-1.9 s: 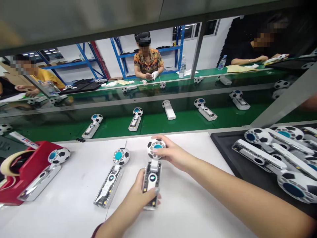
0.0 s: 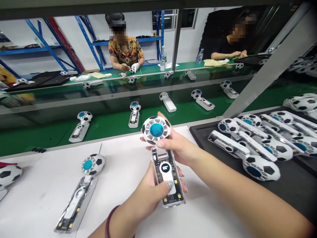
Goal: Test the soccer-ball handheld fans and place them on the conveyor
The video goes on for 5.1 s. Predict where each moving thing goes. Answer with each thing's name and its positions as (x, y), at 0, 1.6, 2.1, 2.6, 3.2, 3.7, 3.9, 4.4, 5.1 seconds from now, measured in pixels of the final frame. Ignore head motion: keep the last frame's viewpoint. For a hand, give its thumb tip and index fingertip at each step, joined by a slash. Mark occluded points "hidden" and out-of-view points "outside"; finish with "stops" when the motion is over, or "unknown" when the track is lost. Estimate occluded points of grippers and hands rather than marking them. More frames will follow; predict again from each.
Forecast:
soccer-ball handheld fan: (164, 162) hidden hidden (177, 104) (199, 95) stops
soccer-ball handheld fan: (81, 127) (81, 127) (81, 127) (110, 121) (131, 119) (137, 143) (140, 151) (139, 137) (142, 143)
soccer-ball handheld fan: (134, 114) (134, 114) (134, 114) (134, 114) (173, 97) (180, 137) (175, 142) (167, 130) (157, 132)
left hand: (175, 180)/(174, 167) (169, 183)/(174, 172) (147, 194)/(159, 185) (115, 122)/(113, 125) (138, 123)/(121, 110) (140, 138)/(124, 119) (140, 132)/(126, 122) (148, 143)/(142, 136) (150, 151)/(148, 140)

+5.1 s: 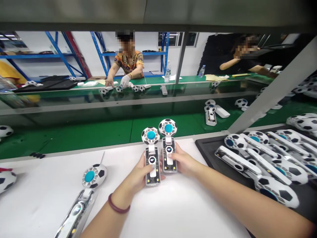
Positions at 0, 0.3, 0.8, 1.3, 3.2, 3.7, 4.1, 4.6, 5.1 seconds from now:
soccer-ball handheld fan: (152, 157) (152, 156) (153, 155) (152, 154) hidden hidden hidden hidden (149, 115)
soccer-ball handheld fan: (169, 146) (169, 146) (169, 146) (169, 145) hidden hidden (253, 172) (212, 173) (172, 122)
right hand: (167, 154)/(166, 143) (167, 154)/(165, 142) (166, 154)/(164, 143) (167, 154)/(167, 143) (282, 139)/(226, 125) unknown

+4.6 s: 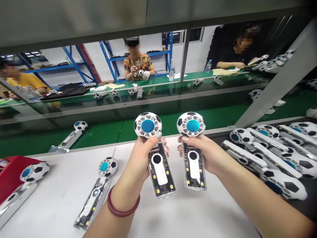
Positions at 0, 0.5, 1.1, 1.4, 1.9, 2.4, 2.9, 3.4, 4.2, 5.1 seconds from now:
soccer-ball handheld fan: (97, 192) (98, 191) (99, 190) (100, 190) (168, 169) (175, 153) (178, 146) (171, 146) (174, 158) (173, 159)
soccer-ball handheld fan: (156, 155) (151, 113) (167, 104) stops
soccer-ball handheld fan: (193, 151) (172, 118) (196, 109) stops
soccer-ball handheld fan: (73, 136) (73, 136) (73, 136) (73, 136) (73, 136) (100, 130) (128, 127) (149, 151) (144, 155) (147, 156)
left hand: (162, 134)/(162, 140) (155, 110)/(151, 105) (124, 164)/(124, 149) (97, 208)/(94, 185) (153, 176)/(152, 157) (103, 132)/(101, 134) (123, 121)/(132, 123) (146, 148)/(148, 147) (150, 165)/(149, 156) (151, 165)/(151, 156)
right hand: (182, 137)/(182, 135) (168, 114)/(167, 115) (172, 141)/(170, 135) (161, 159)/(157, 151) (162, 145)/(158, 154) (179, 136)/(167, 143) (178, 134)/(171, 134) (168, 146)/(167, 138) (174, 168)/(170, 153) (172, 170)/(169, 153)

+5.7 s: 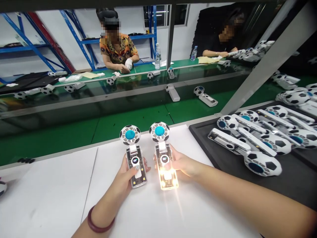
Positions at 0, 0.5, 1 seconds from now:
soccer-ball handheld fan: (164, 156) (163, 162) (162, 155)
right hand: (164, 170)/(159, 149) (166, 183)/(156, 155) (161, 171)/(157, 144)

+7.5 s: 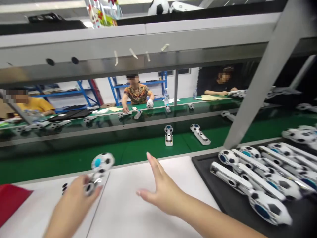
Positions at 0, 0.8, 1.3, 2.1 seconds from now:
soccer-ball handheld fan: (98, 174) (173, 177) stops
left hand: (113, 182)/(105, 178) (171, 180)/(177, 181) (180, 195)/(178, 184) (178, 189)/(178, 186)
right hand: (141, 193)/(148, 156) (172, 155)/(172, 154) (170, 157)/(169, 152) (170, 158)/(169, 154)

